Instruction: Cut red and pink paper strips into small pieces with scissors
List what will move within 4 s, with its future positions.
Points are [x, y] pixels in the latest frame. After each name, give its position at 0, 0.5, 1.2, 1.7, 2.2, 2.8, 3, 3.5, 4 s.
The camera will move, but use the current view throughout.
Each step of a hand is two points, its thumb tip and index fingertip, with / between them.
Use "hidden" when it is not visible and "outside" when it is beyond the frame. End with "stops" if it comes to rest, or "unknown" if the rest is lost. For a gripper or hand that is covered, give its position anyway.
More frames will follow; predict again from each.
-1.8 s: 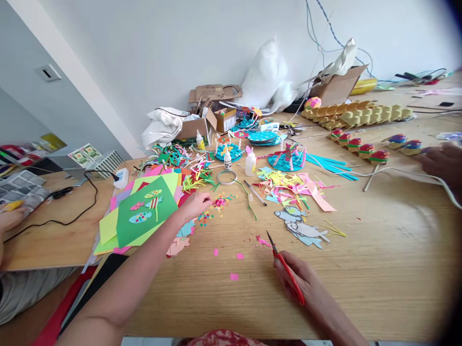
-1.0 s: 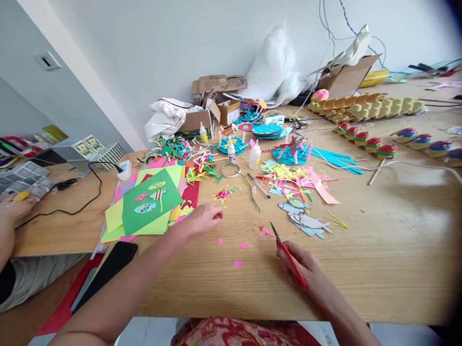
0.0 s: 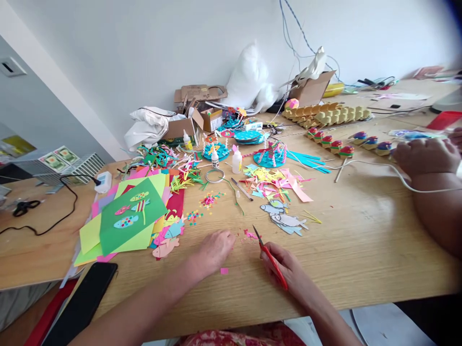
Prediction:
red-handled scissors: [269, 255] [263, 245] [257, 244] [258, 244] [259, 242] [260, 262] [260, 262] [261, 263] [263, 264]
small pink paper square: [239, 248] [244, 247] [246, 248] [247, 249] [248, 248] [244, 233] [246, 232] stops
left hand: [227, 245]/[230, 249] [242, 248]/[245, 254] [247, 253]/[251, 249] [248, 250]/[246, 252] [249, 248]/[250, 256] [245, 231]/[246, 237] [248, 233]/[247, 239] stops
right hand: [261, 252]/[267, 266] [251, 254]/[255, 250] [249, 250]/[250, 246] [251, 248]/[251, 246] [251, 246]/[252, 243] [253, 256]/[259, 269] [252, 256]/[258, 268] [256, 257]/[262, 271] [258, 257]/[264, 272]

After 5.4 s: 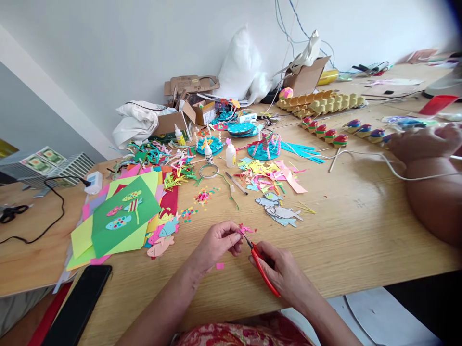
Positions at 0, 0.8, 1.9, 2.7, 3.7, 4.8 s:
red-handled scissors: [258, 259] [258, 259] [249, 233] [254, 228] [254, 255] [260, 241]
right hand: [251, 253]/[261, 267] [253, 255]/[261, 270] [247, 239]/[247, 236] [242, 233]/[248, 232] [249, 250]/[255, 260] [249, 247]/[254, 246]

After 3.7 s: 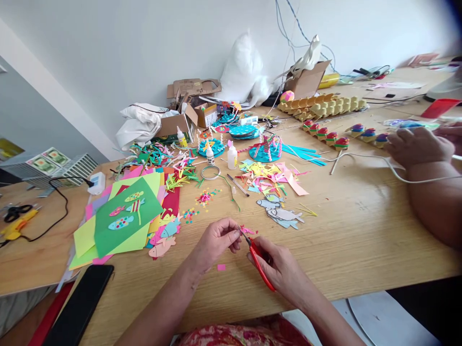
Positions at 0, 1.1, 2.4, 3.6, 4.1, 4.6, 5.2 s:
red-handled scissors: [256, 257] [261, 242] [255, 231] [251, 256] [251, 255] [252, 257] [254, 258]
left hand: [243, 232]/[241, 236] [244, 233]/[241, 236] [249, 242]/[245, 243] [238, 230]/[240, 235] stops
right hand: [251, 251]/[256, 262] [251, 248]/[255, 248] [249, 240]/[250, 234] [247, 251]/[248, 254] [247, 252]/[247, 254] [249, 254]/[252, 262] [250, 255]/[255, 266]

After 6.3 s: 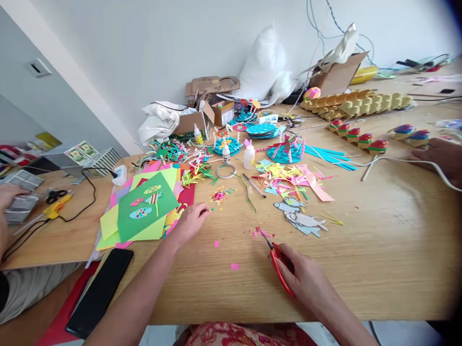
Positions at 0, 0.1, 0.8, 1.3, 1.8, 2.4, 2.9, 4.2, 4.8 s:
red-handled scissors: [276, 258] [275, 257] [273, 256] [273, 258] [272, 257] [272, 250] [266, 237] [271, 258] [273, 259]
small pink paper square: [235, 266] [235, 266] [235, 266] [235, 266] [236, 263] [241, 253] [255, 243] [259, 230] [259, 230]
left hand: [209, 214]/[210, 217] [203, 211]/[204, 215] [212, 226]/[217, 227] [233, 263]/[234, 264] [234, 262]/[235, 265] [239, 252]/[240, 252] [255, 245]/[253, 240] [260, 231]/[260, 237] [259, 229]/[256, 233]
right hand: [273, 255]/[276, 264] [272, 255]/[275, 263] [270, 253]/[275, 262] [270, 255]/[274, 262] [270, 254]/[274, 263] [262, 256]/[266, 255] [254, 243]/[261, 241] [264, 251]/[271, 264] [267, 253]/[274, 267]

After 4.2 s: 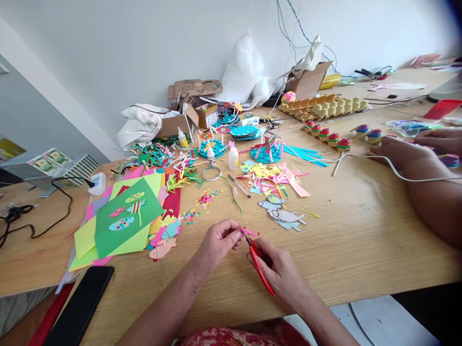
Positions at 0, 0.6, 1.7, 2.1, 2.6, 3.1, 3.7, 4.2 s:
red-handled scissors: [256, 258] [258, 258] [260, 260] [259, 259] [258, 237] [248, 238] [257, 236] [256, 259]
left hand: [244, 232]/[244, 237] [242, 229]/[241, 234] [245, 232]/[244, 237] [243, 230]/[241, 236] [242, 240]/[244, 244] [245, 244]/[248, 248] [244, 235]/[244, 240] [244, 234]/[244, 238]
right hand: [249, 251]/[256, 263] [252, 253]/[259, 266] [252, 253]/[260, 266] [253, 254]/[259, 267] [249, 245]/[251, 242] [250, 244]/[247, 241] [247, 240]/[251, 241] [249, 252]/[253, 263]

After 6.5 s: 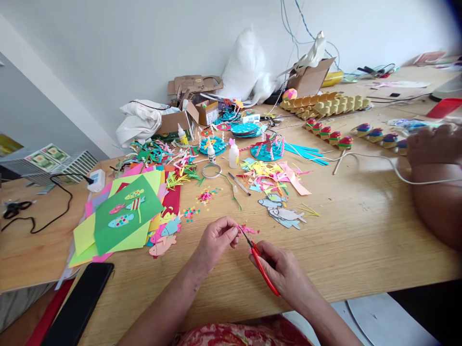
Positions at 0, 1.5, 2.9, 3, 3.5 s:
red-handled scissors: [258, 259] [261, 255] [262, 251] [261, 244] [254, 240]
small pink paper square: hidden [205, 247] [210, 240] [217, 239] [241, 247]
left hand: [240, 229]/[241, 234] [184, 214]/[185, 219] [208, 242]/[212, 248] [216, 242]/[220, 248] [237, 250]/[243, 253]
right hand: [251, 253]/[259, 268] [253, 250]/[256, 263] [252, 249]/[256, 258] [249, 249]/[252, 251] [241, 247]/[246, 243]

